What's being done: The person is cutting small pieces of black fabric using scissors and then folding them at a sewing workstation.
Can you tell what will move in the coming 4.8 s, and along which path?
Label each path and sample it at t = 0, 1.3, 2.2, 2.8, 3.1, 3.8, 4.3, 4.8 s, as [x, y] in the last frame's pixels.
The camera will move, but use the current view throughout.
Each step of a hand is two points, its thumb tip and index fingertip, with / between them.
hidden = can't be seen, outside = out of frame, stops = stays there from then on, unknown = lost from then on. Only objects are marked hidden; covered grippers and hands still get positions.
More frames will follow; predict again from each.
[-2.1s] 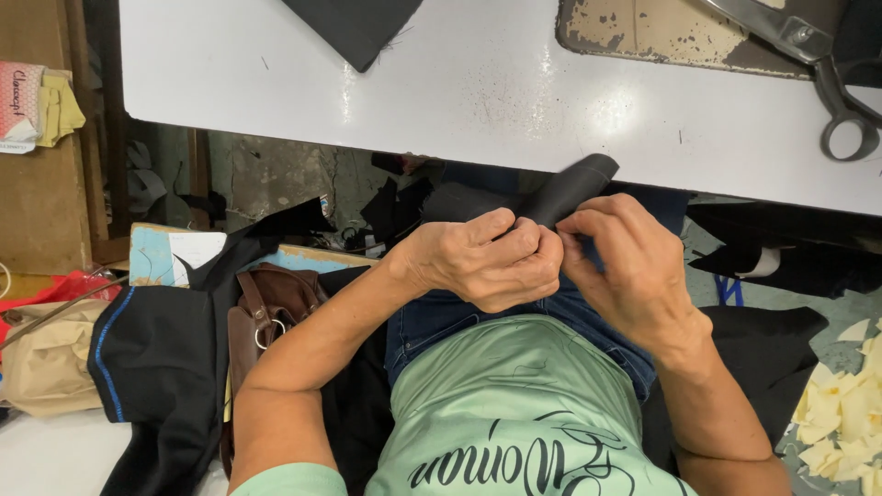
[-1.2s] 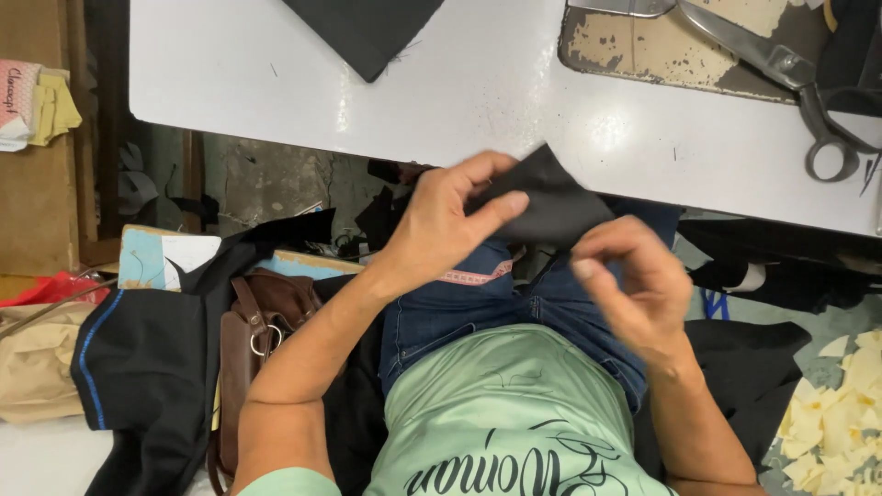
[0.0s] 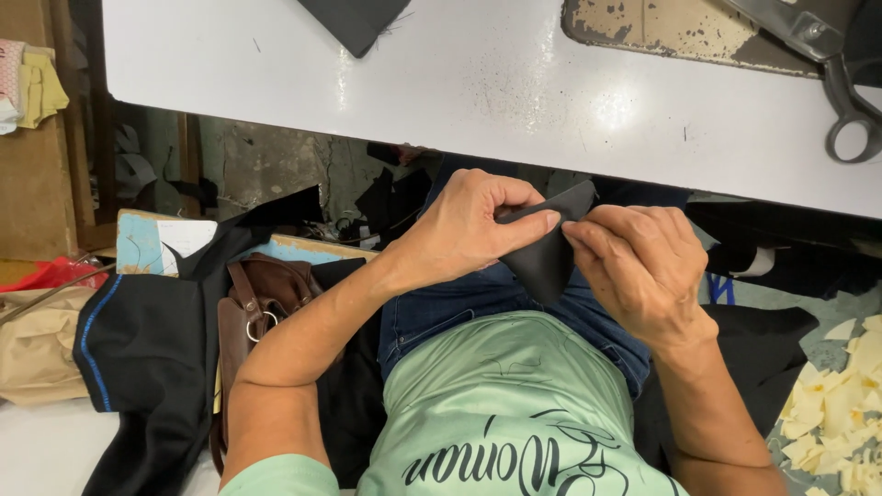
black fabric piece: [546, 248] [532, 261] [535, 233] [568, 232] [573, 234] [585, 181] [593, 186] [564, 244]
left hand: [550, 217]/[549, 231] [556, 223]/[552, 242] [544, 193]/[552, 208] [570, 189]/[572, 181] [564, 177]/[563, 196] [587, 221]/[583, 203] [596, 236]/[588, 205] [561, 221]/[561, 204]
right hand: [578, 228]/[577, 227] [580, 240]/[567, 249] [622, 221]/[582, 212] [589, 206]/[593, 209] [588, 208]/[590, 211] [594, 195]/[611, 196] [592, 202]/[616, 204] [579, 223]/[604, 223]

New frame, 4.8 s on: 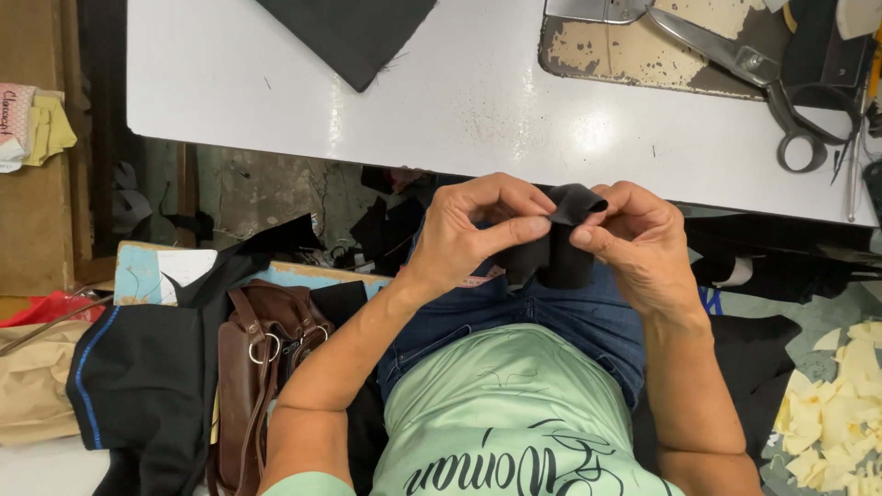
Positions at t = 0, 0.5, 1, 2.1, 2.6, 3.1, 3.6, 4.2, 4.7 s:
black fabric piece: [554, 248] [550, 296] [562, 257] [530, 160] [515, 99] [511, 112] [504, 85] [498, 98] [496, 99]
left hand: [550, 225]/[549, 210] [549, 220]/[548, 220] [562, 221]/[556, 210] [573, 233]/[590, 243] [567, 251]/[558, 191] [487, 37]/[487, 13] unknown
right hand: [566, 230]/[590, 229] [589, 222]/[598, 226] [585, 232]/[586, 220] [709, 59]/[695, 96] [664, 114]/[635, 103] [611, 73]/[632, 58] [645, 35]/[653, 41] [577, 147]/[563, 156] [566, 159]/[554, 162]

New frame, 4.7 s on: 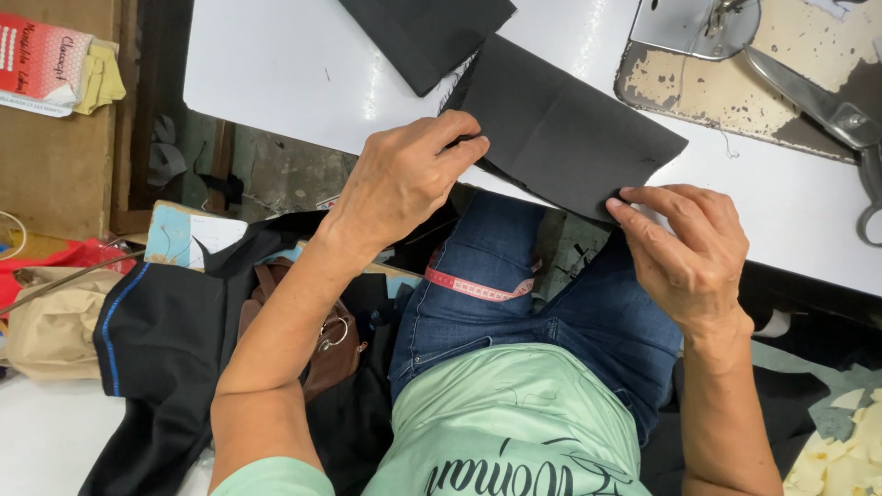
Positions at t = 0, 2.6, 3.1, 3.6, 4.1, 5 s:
black fabric piece: [562, 131] [570, 137] [570, 121] [549, 93] [540, 58] [551, 29]
left hand: [445, 135]/[474, 146] [619, 90]/[650, 24] unknown
right hand: [625, 202]/[612, 204] [514, 244]/[575, 150] [511, 243]/[539, 151] [509, 244]/[527, 168] [503, 228]/[521, 153] [549, 233]/[591, 161]

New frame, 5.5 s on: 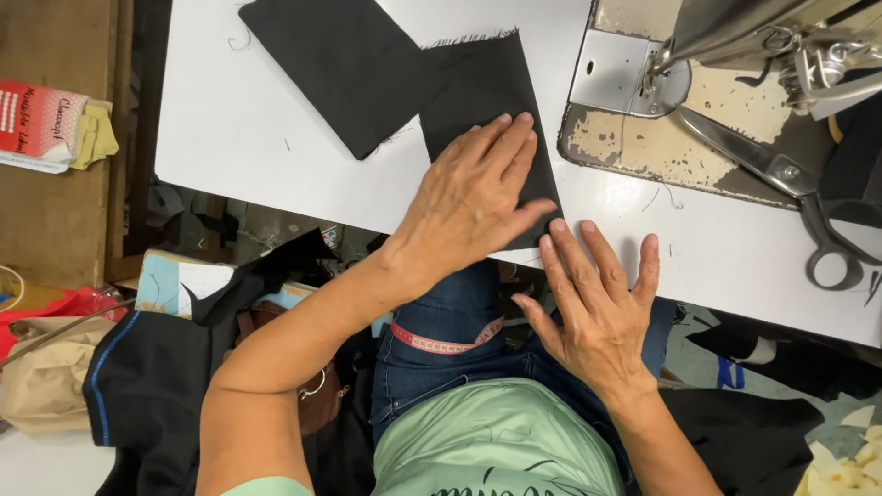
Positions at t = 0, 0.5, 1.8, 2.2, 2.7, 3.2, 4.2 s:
black fabric piece: [482, 124] [485, 122] [498, 166] [493, 160] [495, 137] [484, 119] [506, 111]
left hand: [551, 201]/[531, 134] [571, 215]/[527, 131] [534, 104]/[503, 91] [528, 74]/[498, 71] [529, 26]/[503, 41] [523, 179]/[532, 194] [567, 179]/[555, 185]
right hand: [516, 292]/[543, 239] [528, 281]/[545, 242] [528, 279]/[540, 242] [526, 279]/[538, 242] [523, 262]/[539, 223] [521, 269]/[541, 230] [540, 274]/[561, 241]

